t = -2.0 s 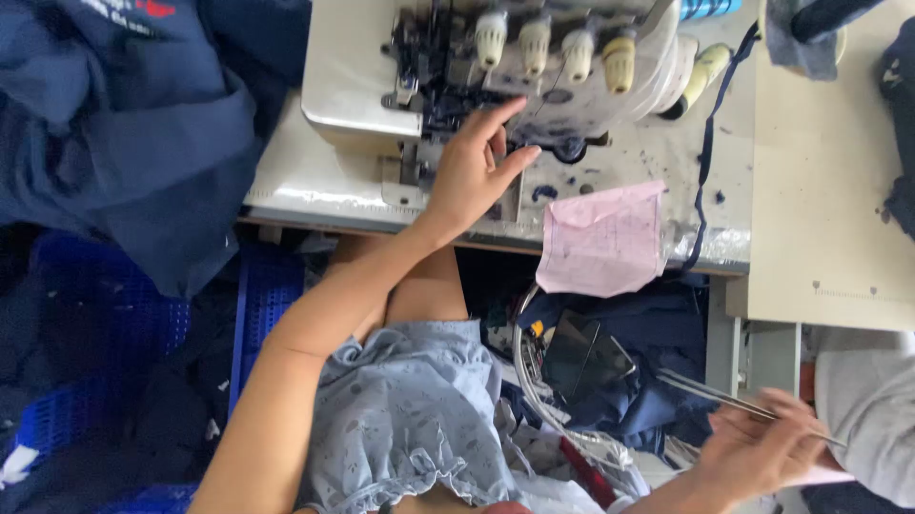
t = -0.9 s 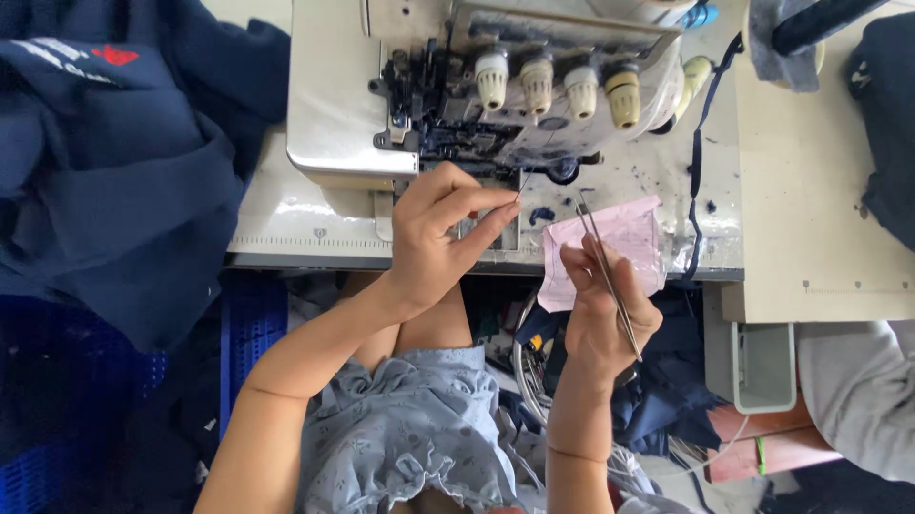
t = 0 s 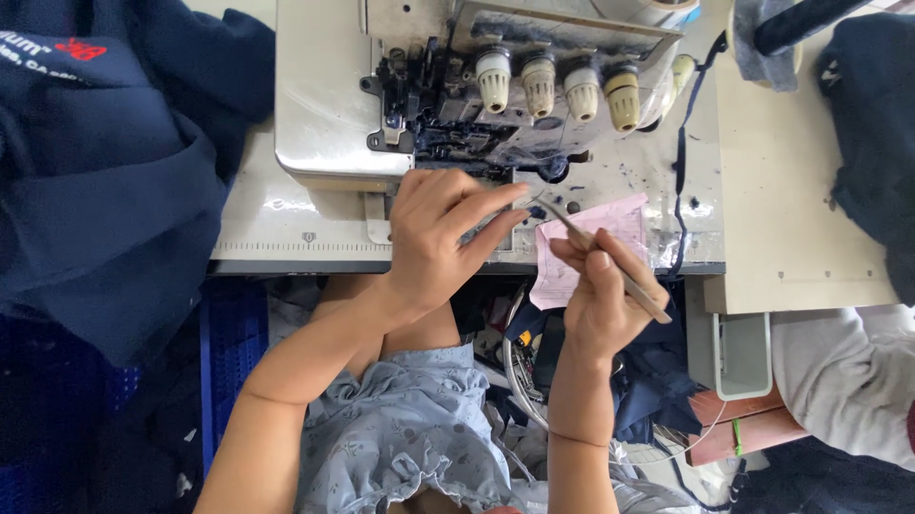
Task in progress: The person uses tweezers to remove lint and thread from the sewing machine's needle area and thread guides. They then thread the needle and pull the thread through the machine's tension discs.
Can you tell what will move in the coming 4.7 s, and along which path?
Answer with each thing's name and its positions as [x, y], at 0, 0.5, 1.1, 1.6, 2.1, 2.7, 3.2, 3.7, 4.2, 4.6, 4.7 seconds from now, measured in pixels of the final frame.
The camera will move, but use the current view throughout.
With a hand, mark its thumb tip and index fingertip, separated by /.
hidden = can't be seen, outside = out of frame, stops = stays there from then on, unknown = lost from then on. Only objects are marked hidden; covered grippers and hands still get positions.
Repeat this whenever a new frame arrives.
metal tweezers: [602, 257] [726, 170] [668, 134] [662, 131] [665, 137] [646, 145] [624, 278] [681, 221] [626, 205] [572, 257] [570, 246]
thin sewing thread: [538, 193] [670, 73] [632, 43] [607, 42] [606, 54] [589, 45] [565, 192] [518, 185] [507, 180] [535, 205] [542, 203]
left hand: [524, 207]/[528, 188] [381, 192]/[375, 166] [355, 198]/[318, 160] [359, 199]/[321, 162] [359, 200]/[319, 161] [361, 199]/[320, 159] [433, 239]/[435, 222] [500, 186]/[510, 185] [491, 190]/[496, 192] [531, 216]/[527, 215] [535, 216]/[530, 217]
right hand: [594, 258]/[603, 237] [706, 128]/[719, 113] [657, 124]/[671, 108] [650, 117]/[665, 103] [640, 110]/[655, 99] [619, 110]/[630, 105] [579, 239]/[588, 240] [648, 182]/[660, 177] [608, 142]/[605, 135] [622, 193]/[553, 187] [611, 182]/[553, 149]

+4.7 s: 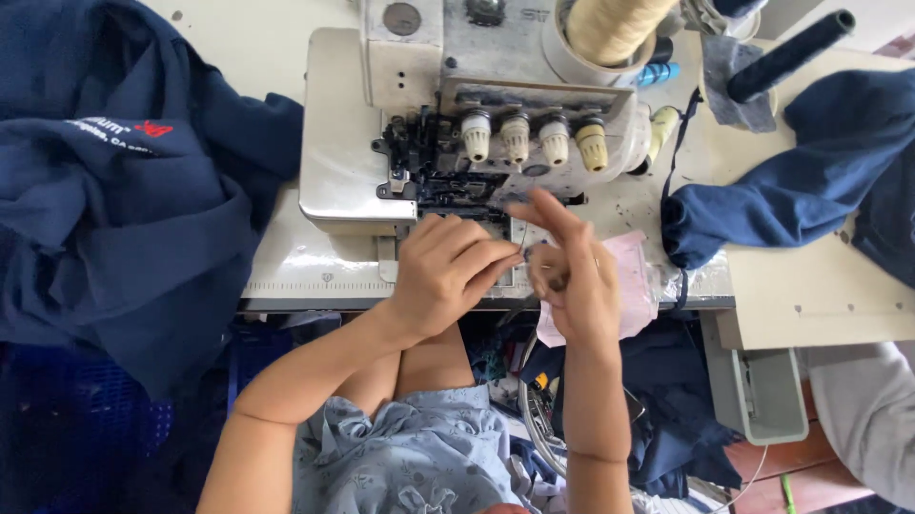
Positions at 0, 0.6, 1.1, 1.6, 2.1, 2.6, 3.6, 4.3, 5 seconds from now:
metal tweezers: [555, 278] [600, 240] [596, 207] [507, 249] [516, 270] [526, 293] [535, 293] [586, 275] [568, 253]
thin sewing thread: [523, 240] [580, 169] [575, 162] [482, 213] [484, 245] [474, 244] [439, 300] [507, 248] [518, 250]
left hand: [518, 251]/[514, 252] [579, 130]/[562, 118] [574, 63]/[577, 99] [534, 99]/[518, 140] [461, 243]/[467, 241] [461, 260]/[463, 263] [495, 259]/[515, 241] [491, 252]/[492, 251] [516, 252]/[540, 220]
right hand: [586, 220]/[535, 194] [580, 188]/[582, 210] [564, 164]/[564, 184] [476, 218]/[476, 224] [497, 263]/[494, 258] [488, 257]/[473, 249] [471, 322]/[440, 305] [550, 243]/[538, 239] [524, 250]/[544, 226]

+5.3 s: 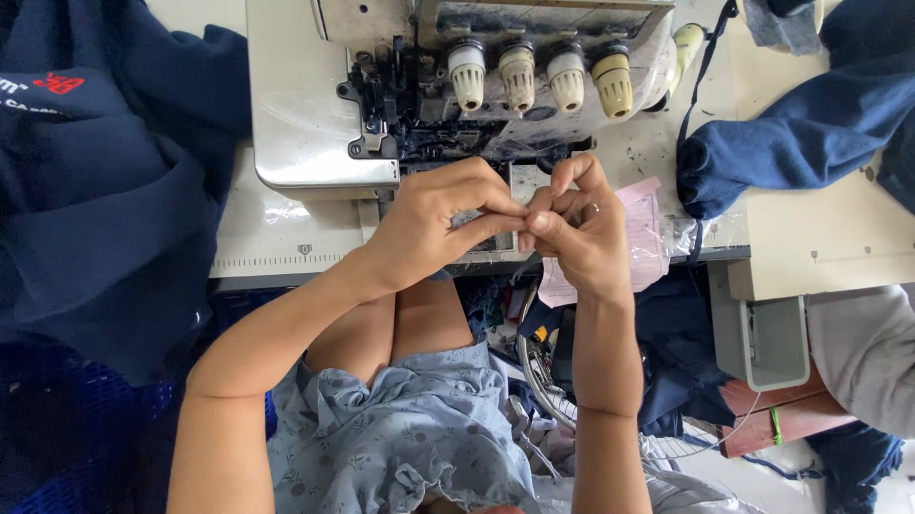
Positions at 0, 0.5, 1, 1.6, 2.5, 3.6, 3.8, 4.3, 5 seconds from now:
metal tweezers: [586, 214] [574, 241] [564, 248] [580, 246] [583, 242] [586, 266] [604, 273] [617, 272] [560, 267]
thin sewing thread: [528, 217] [507, 204] [519, 200] [524, 190] [518, 193] [502, 143] [496, 148] [463, 148] [471, 153]
left hand: [521, 219]/[527, 216] [502, 191]/[518, 173] [515, 193]/[519, 188] [516, 196]/[523, 166] [509, 188]/[522, 172] [495, 132]/[488, 140] [486, 139]/[479, 145] [459, 140]/[450, 147] [469, 151]/[458, 150]
right hand: [530, 214]/[557, 188] [513, 213]/[560, 185] [519, 206]/[541, 189] [536, 189]/[531, 187] [529, 190]/[533, 188] [642, 297]/[589, 289] [696, 338]/[618, 299] [658, 317]/[630, 288] [540, 303]/[555, 287]

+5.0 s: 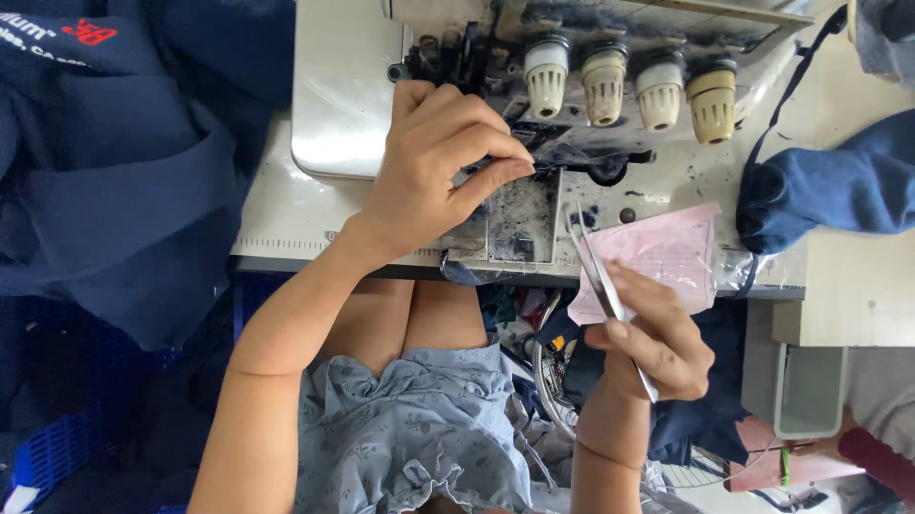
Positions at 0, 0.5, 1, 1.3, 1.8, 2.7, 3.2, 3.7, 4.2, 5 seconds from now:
metal tweezers: [615, 303] [593, 274] [607, 273] [638, 247] [641, 221] [631, 213] [603, 254] [577, 303] [672, 296] [639, 239]
thin sewing thread: [538, 166] [541, 168] [554, 169] [619, 140] [632, 124] [611, 127] [550, 158] [562, 164] [559, 169] [557, 169]
left hand: [535, 163]/[523, 161] [538, 162]/[526, 159] [525, 158]/[538, 142] [513, 140]/[525, 117] [519, 142]/[530, 121] [523, 145]/[529, 122] [551, 150]/[560, 118] [558, 160]/[545, 163] [553, 169]/[548, 166] [552, 171]/[542, 164]
right hand: [586, 337]/[608, 325] [582, 280]/[591, 278] [603, 281]/[601, 281] [635, 256]/[626, 245] [634, 232]/[621, 217] [623, 211]/[609, 201] [603, 271]/[591, 254] [578, 316]/[556, 295] [658, 292]/[665, 288] [643, 237]/[633, 218]

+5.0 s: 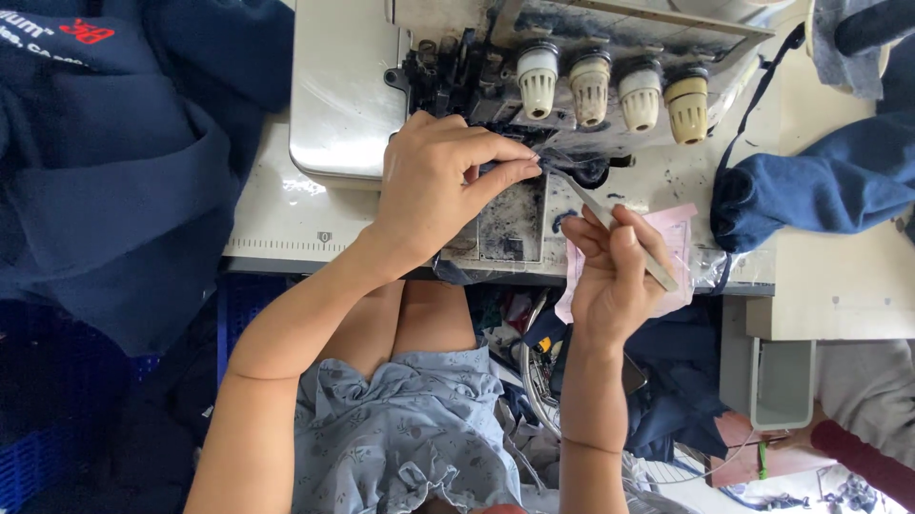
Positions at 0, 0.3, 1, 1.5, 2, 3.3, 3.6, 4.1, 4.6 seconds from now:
metal tweezers: [619, 233] [608, 225] [607, 197] [600, 197] [597, 194] [641, 217] [637, 206] [609, 189] [605, 194]
thin sewing thread: [543, 164] [542, 160] [569, 108] [560, 108] [558, 109] [562, 125] [552, 203] [533, 188] [516, 184]
left hand: [538, 166]/[529, 160] [537, 165]/[525, 154] [485, 174]/[480, 156] [484, 171]/[481, 154] [486, 171]/[483, 154] [542, 128]/[546, 123] [533, 248]/[506, 246] [506, 242]/[474, 255] [478, 236]/[467, 233]
right hand: [623, 230]/[614, 213] [606, 221]/[605, 200] [604, 195]/[605, 183] [593, 192]/[595, 182] [589, 184]/[589, 176] [631, 215]/[640, 204] [622, 193]/[631, 184] [598, 188]/[602, 179] [593, 189]/[596, 179]

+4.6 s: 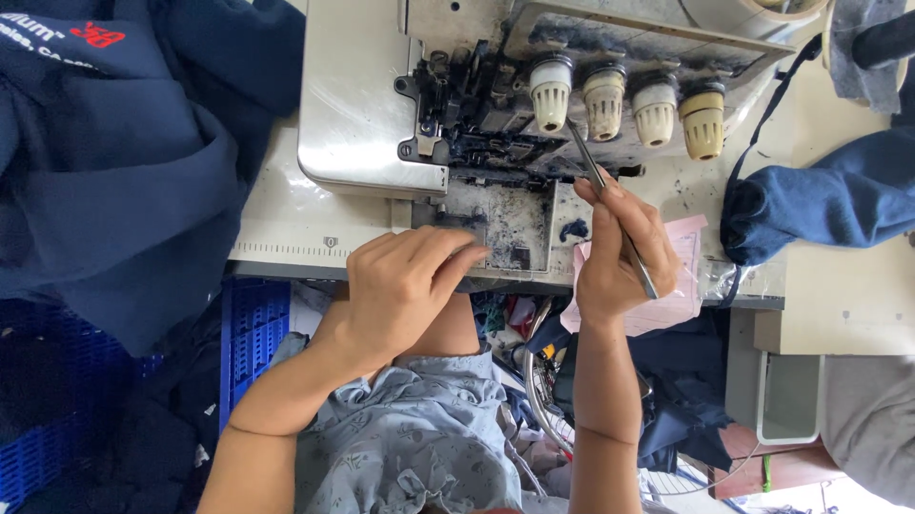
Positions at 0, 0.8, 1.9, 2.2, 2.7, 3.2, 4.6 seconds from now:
metal tweezers: [613, 208] [609, 210] [612, 209] [611, 210] [612, 210] [608, 212] [575, 228]
left hand: [483, 248]/[472, 246] [477, 249]/[469, 241] [471, 250]/[465, 248] [470, 251]/[464, 249] [471, 251]/[465, 249] [472, 255]/[466, 252] [463, 228]/[461, 215]
right hand: [602, 203]/[605, 193] [595, 203]/[595, 194] [596, 201]/[600, 194] [594, 203]/[601, 196] [597, 201]/[600, 193] [591, 203]/[595, 195] [566, 223]/[571, 212]

